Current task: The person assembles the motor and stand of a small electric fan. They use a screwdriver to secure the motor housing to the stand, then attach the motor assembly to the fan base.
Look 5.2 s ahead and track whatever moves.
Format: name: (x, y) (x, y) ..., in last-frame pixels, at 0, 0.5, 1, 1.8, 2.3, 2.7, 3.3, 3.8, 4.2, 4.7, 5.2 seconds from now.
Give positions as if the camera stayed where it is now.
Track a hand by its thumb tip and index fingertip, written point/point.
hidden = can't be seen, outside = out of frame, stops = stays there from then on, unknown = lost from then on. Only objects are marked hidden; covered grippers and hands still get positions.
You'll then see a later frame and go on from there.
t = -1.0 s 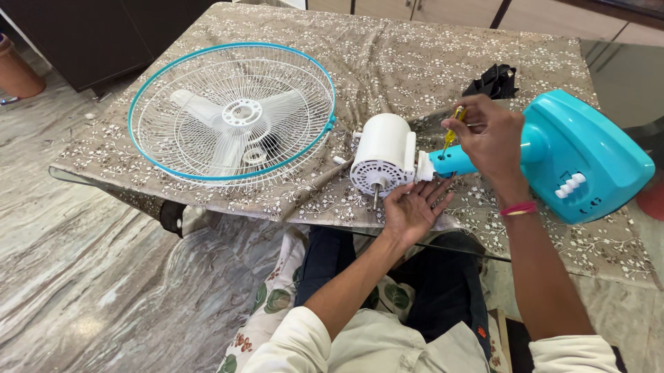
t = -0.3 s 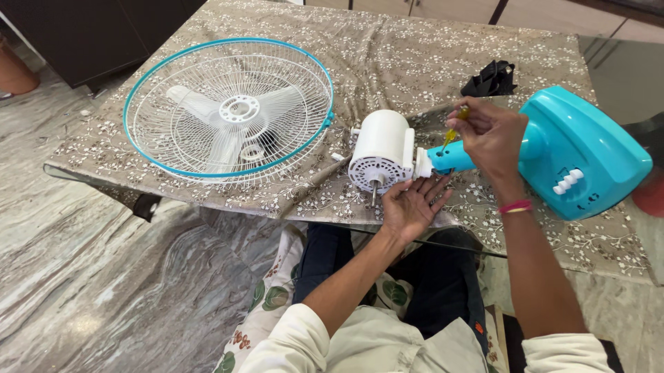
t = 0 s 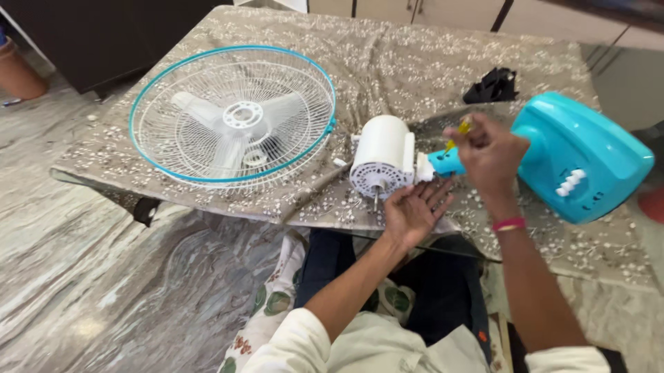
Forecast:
yellow screwdriver: (456, 136) (466, 169) (473, 194) (482, 193) stops
small white locking knob: (339, 163) (339, 163) (375, 154) (447, 138) (444, 142) (449, 143) (457, 147) (453, 148) (456, 148) (455, 143) (451, 147)
turquoise fan stand with white motor: (529, 149) (519, 146) (519, 146) (519, 146) (524, 142) (533, 139) (530, 137) (524, 137) (526, 136) (522, 135) (523, 115)
left hand: (410, 183)/(430, 175) (415, 195)/(430, 194) (335, 173)/(338, 161) (441, 157)/(446, 126) (422, 190)/(420, 150) (403, 182)/(394, 126) (421, 184)/(396, 136) (413, 189)/(434, 157) (415, 188)/(431, 166) stops
right hand: (449, 128)/(465, 119) (508, 114)/(503, 127) (467, 204)/(454, 183) (449, 140)/(447, 121) (439, 146)/(441, 137) (457, 147)/(461, 139) (453, 156)/(460, 141) (459, 154)/(454, 144) (458, 140)/(460, 133) (442, 146)/(444, 135) (463, 131)/(466, 134)

